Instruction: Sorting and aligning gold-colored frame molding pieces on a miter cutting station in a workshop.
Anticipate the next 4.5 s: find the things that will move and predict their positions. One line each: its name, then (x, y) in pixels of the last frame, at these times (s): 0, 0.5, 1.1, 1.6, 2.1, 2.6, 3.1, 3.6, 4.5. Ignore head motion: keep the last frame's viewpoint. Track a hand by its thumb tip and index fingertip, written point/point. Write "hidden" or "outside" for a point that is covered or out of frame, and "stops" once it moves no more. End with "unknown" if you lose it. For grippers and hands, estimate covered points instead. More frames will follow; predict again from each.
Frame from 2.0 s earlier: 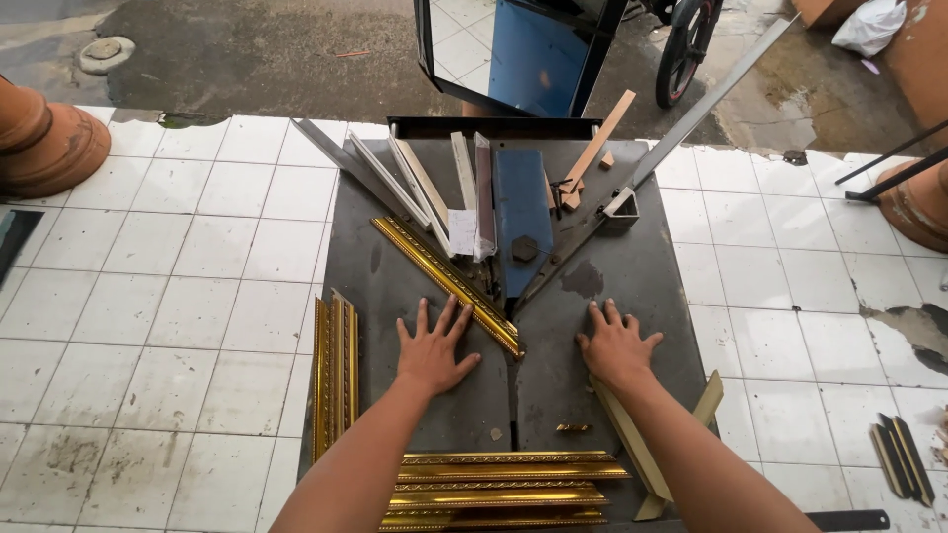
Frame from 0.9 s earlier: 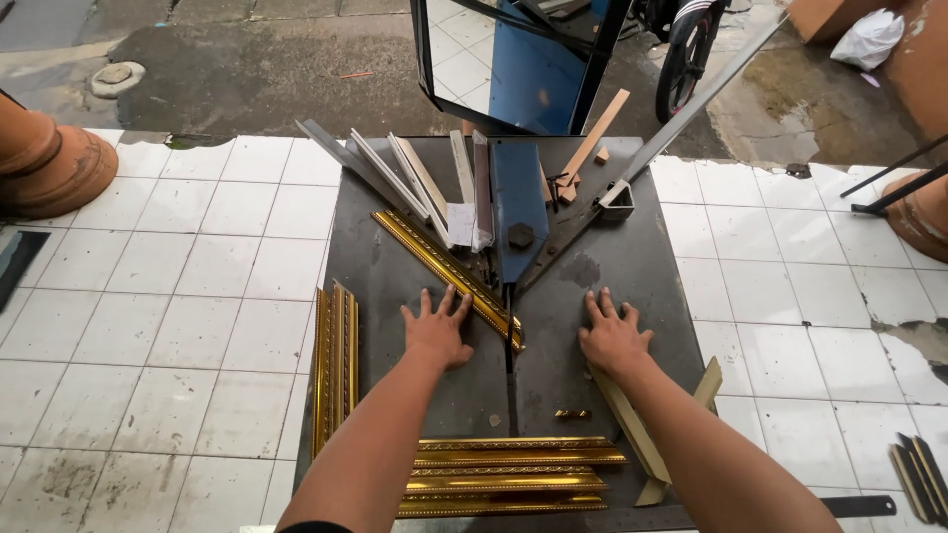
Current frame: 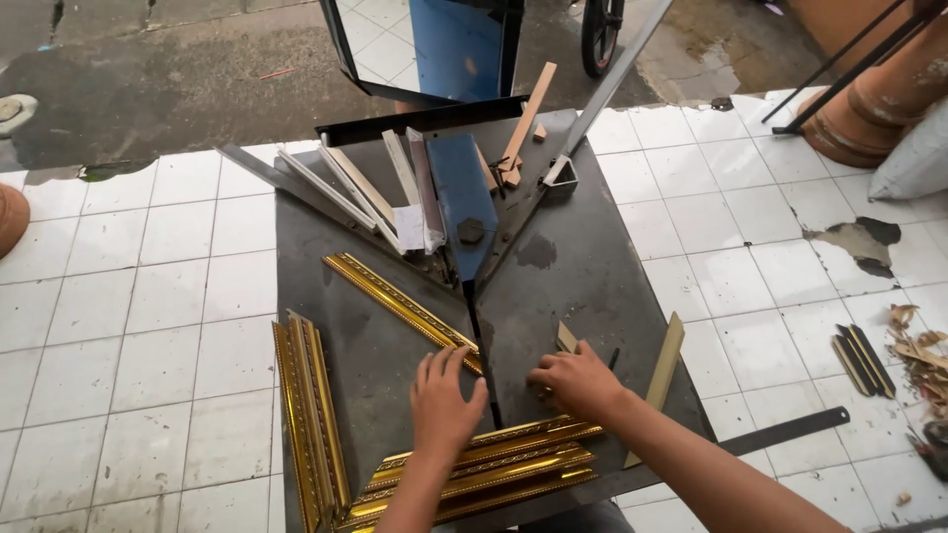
long gold frame molding strip: (403, 309) (390, 296) (390, 296) (390, 296) (390, 296) (390, 296) (385, 324) (393, 336) (578, 390)
short beige-backed molding piece: (569, 339) (569, 339) (569, 339) (569, 339) (569, 339) (569, 339) (564, 345) (582, 361) (634, 339)
tiny gold molding scrap: (542, 391) (767, 238) (766, 131) hidden hidden hidden hidden hidden hidden
left hand: (481, 377)/(467, 347) (591, 327)/(584, 300) (650, 246)/(652, 232) (654, 251)/(643, 234) (660, 251)/(646, 234) (533, 326)/(536, 323) (418, 362)/(434, 346) (431, 360)/(442, 347) (502, 331)/(532, 315)
right hand: (545, 402)/(525, 376) (627, 319)/(617, 312) (660, 218)/(653, 210) (586, 252)/(590, 253) (615, 219)/(616, 233) (601, 259)/(601, 259) (554, 364)/(563, 351) (592, 388)/(594, 364) (657, 324)/(629, 324)

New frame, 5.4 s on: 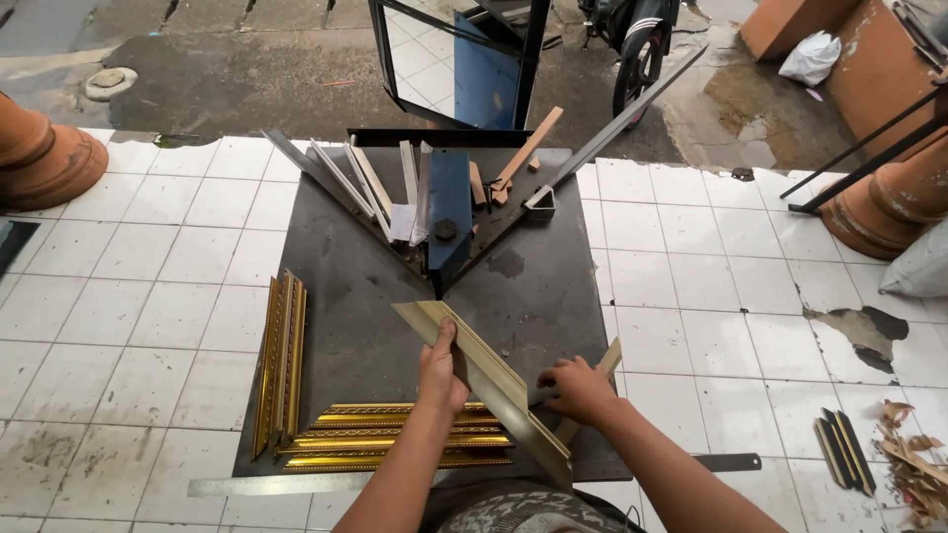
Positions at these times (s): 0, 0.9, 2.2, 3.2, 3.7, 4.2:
long gold frame molding strip: (483, 388) (496, 345) (494, 317) (489, 303) (489, 311) (438, 298)
short beige-backed molding piece: (489, 361) (507, 310) (498, 277) (485, 266) (465, 267) (420, 258)
black pencil: (542, 398) (551, 314) (554, 326) (542, 299) (416, 183) (553, 231)
left hand: (453, 317)/(452, 323) (465, 271)/(468, 259) (463, 257)/(466, 250) (443, 241)/(442, 226) (446, 250)/(440, 207) (356, 225)/(362, 219)
right hand: (549, 400)/(543, 385) (556, 338)/(541, 291) (531, 340)/(540, 308) (526, 305)/(525, 281) (415, 202)/(382, 195) (554, 232)/(527, 211)

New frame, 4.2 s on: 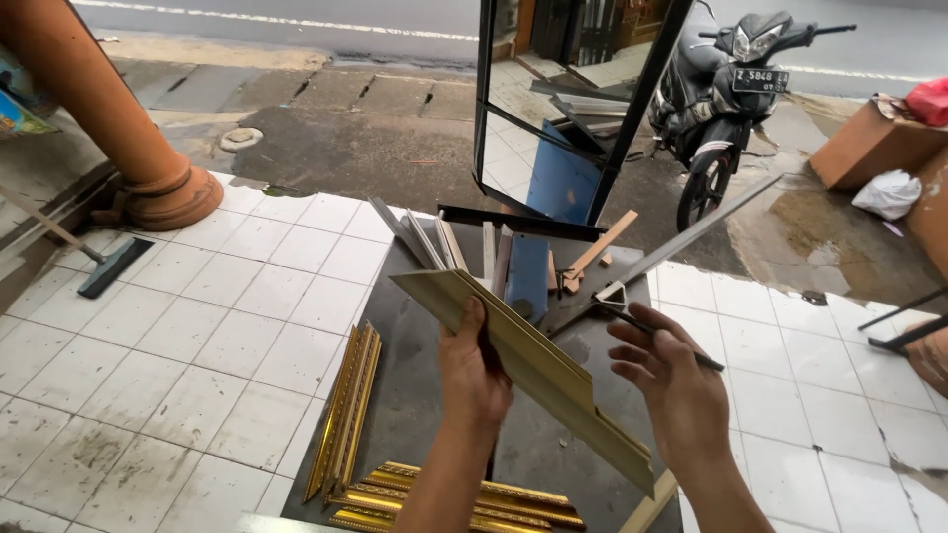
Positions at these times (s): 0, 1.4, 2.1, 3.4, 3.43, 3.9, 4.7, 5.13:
long gold frame molding strip: (521, 376) (496, 357) (495, 357) (494, 398) (491, 402) (526, 424) (548, 414) (588, 392)
short beige-backed molding piece: (526, 338) (501, 328) (500, 327) (569, 360) (583, 371) (623, 477) (632, 468) (632, 468)
black pencil: (659, 335) (632, 362) (632, 360) (606, 390) (611, 402) (601, 497) hidden hidden
left hand: (475, 299)/(475, 293) (447, 288)/(444, 285) (449, 282)/(450, 286) (438, 329)/(457, 336) (435, 332)/(455, 340) (489, 334)/(508, 351) (557, 318)/(560, 331) (555, 435)/(532, 418)
right hand: (658, 335)/(630, 311) (604, 365)/(603, 382) (609, 364)/(599, 377) (595, 407)/(598, 381) (601, 418)/(605, 393) (597, 503)/(609, 497) (573, 408)/(559, 408) (586, 386)/(571, 391)

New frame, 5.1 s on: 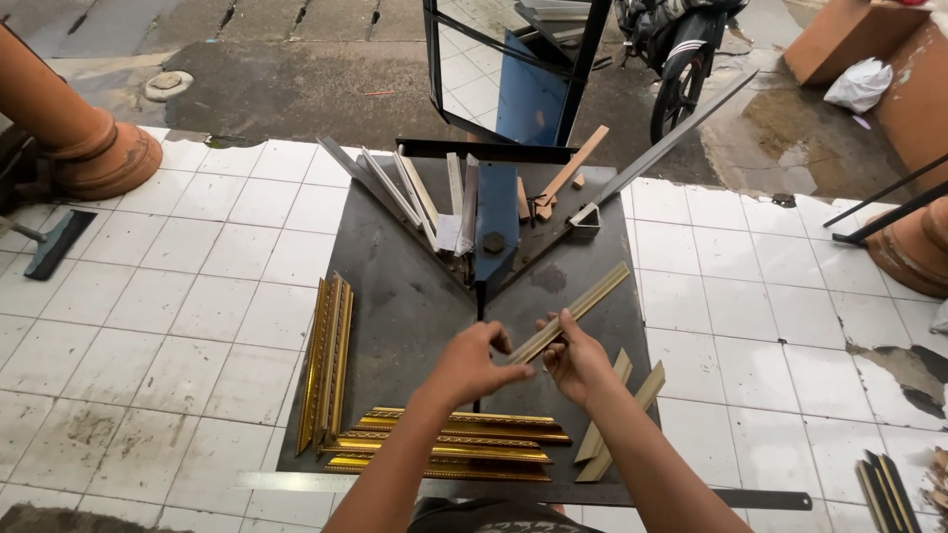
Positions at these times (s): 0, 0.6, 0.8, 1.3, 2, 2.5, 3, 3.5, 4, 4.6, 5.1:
long gold frame molding strip: (563, 318) (508, 317) (514, 300) (512, 284) (512, 288) (514, 281) (516, 269) (525, 283) stops
angled gold molding offcut: hidden hidden hidden hidden hidden hidden (469, 303) (432, 311) (421, 308) stops
dark sliding miter saw tabletop: (480, 314) (480, 314) (480, 314) (480, 314) (480, 314) (483, 300) (484, 283) (479, 304) stops
left hand: (531, 365)/(509, 350) (465, 365)/(457, 355) (475, 350)/(468, 342) (470, 332)/(462, 326) (437, 325)/(423, 292) (436, 325)/(425, 280) (437, 311)/(428, 267) (435, 328)/(425, 314) (424, 320)/(410, 309) stops
right hand: (561, 313)/(547, 319) (513, 307)/(528, 317) (519, 293)/(530, 302) (512, 280)/(532, 283) (512, 287)/(532, 267) (515, 279)/(534, 260) (515, 266)/(535, 247) (517, 296)/(532, 275) (511, 305)/(502, 301) (507, 292)/(539, 266) (507, 290)/(536, 265)

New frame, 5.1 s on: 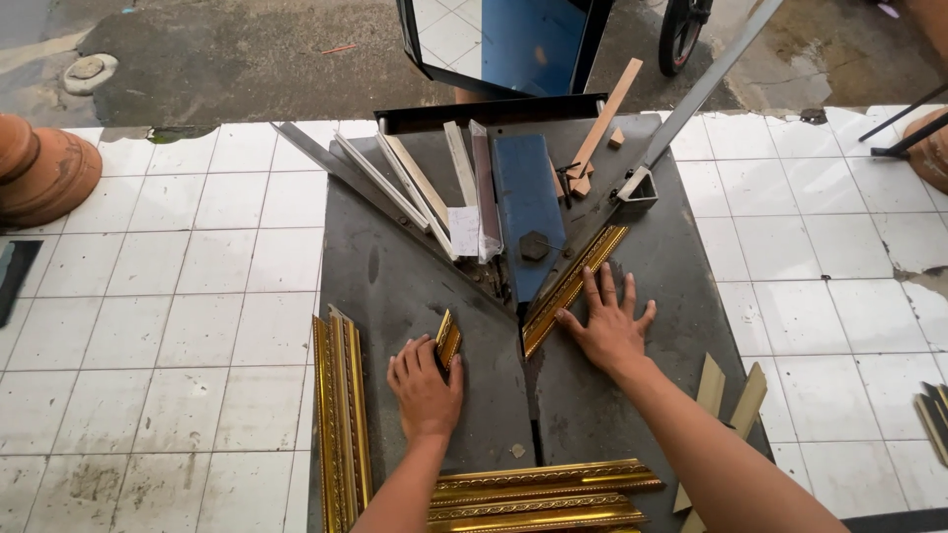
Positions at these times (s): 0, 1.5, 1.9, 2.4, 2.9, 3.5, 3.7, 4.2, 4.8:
long gold frame molding strip: (572, 290) (590, 301) (573, 296) (571, 285) (572, 288) (567, 268) (562, 238) (569, 278) (573, 294)
angled gold molding offcut: (446, 339) (447, 337) (448, 336) (448, 334) (448, 336) (446, 314) (442, 285) (445, 324) (446, 330)
dark sliding miter saw tabletop: (523, 332) (523, 332) (523, 332) (523, 332) (523, 332) (518, 306) (514, 274) (519, 316) (520, 321)
left hand: (456, 356)/(435, 342) (456, 356)/(434, 342) (456, 355)/(434, 342) (456, 354)/(434, 340) (456, 355)/(434, 342) (454, 332)/(434, 320) (451, 301)/(431, 290) (454, 344)/(434, 333) (454, 347)/(434, 337)
right hand: (557, 310)/(586, 267) (564, 321)/(550, 307) (566, 327)/(551, 323) (556, 304)/(580, 263) (555, 306)/(586, 263) (550, 285)/(582, 246) (547, 255)/(576, 220) (551, 298)/(582, 258) (559, 320)/(547, 316)

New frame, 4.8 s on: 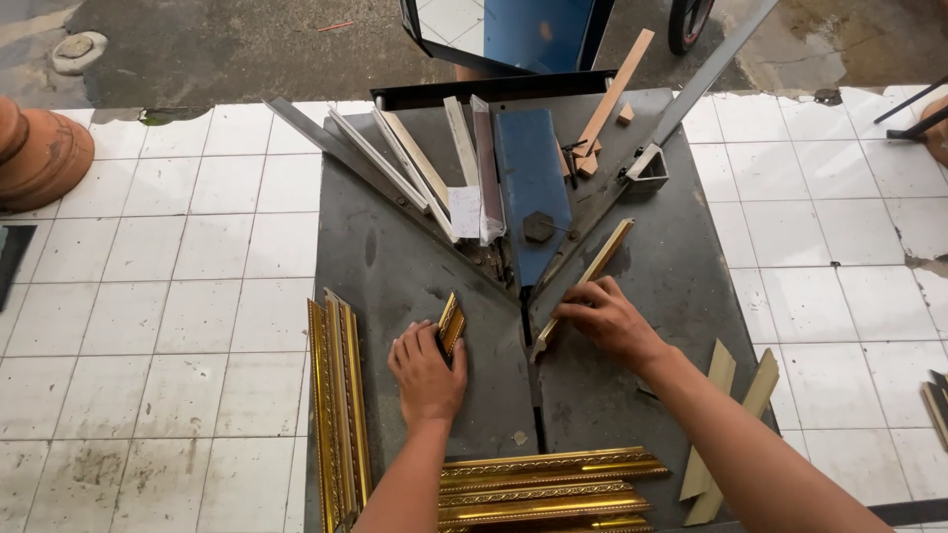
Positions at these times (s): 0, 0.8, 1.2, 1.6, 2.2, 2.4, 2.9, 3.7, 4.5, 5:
long gold frame molding strip: (582, 287) (580, 271) (580, 271) (579, 274) (570, 225) (572, 238) (577, 268) (571, 239) (574, 260) (573, 257)
angled gold molding offcut: (450, 323) (452, 320) (453, 322) (452, 323) (444, 272) (446, 286) (448, 317) (446, 283) (447, 306) (447, 305)
dark sliding miter saw tabletop: (526, 314) (526, 314) (526, 314) (526, 314) (519, 262) (520, 275) (524, 308) (520, 275) (522, 300) (520, 298)
left hand: (459, 341)/(438, 331) (461, 342)/(439, 331) (461, 343)/(438, 332) (460, 344)/(437, 331) (453, 291)/(433, 282) (454, 305)/(434, 297) (456, 339)/(435, 328) (452, 304)/(432, 295) (455, 329)/(435, 319) (455, 326)/(434, 318)
right hand: (567, 313)/(555, 309) (569, 287)/(593, 247) (565, 287)/(594, 248) (563, 290)/(592, 249) (553, 239)/(581, 203) (557, 254)/(583, 215) (560, 284)/(587, 251) (553, 253)/(584, 222) (558, 274)/(586, 242) (558, 271)/(586, 241)

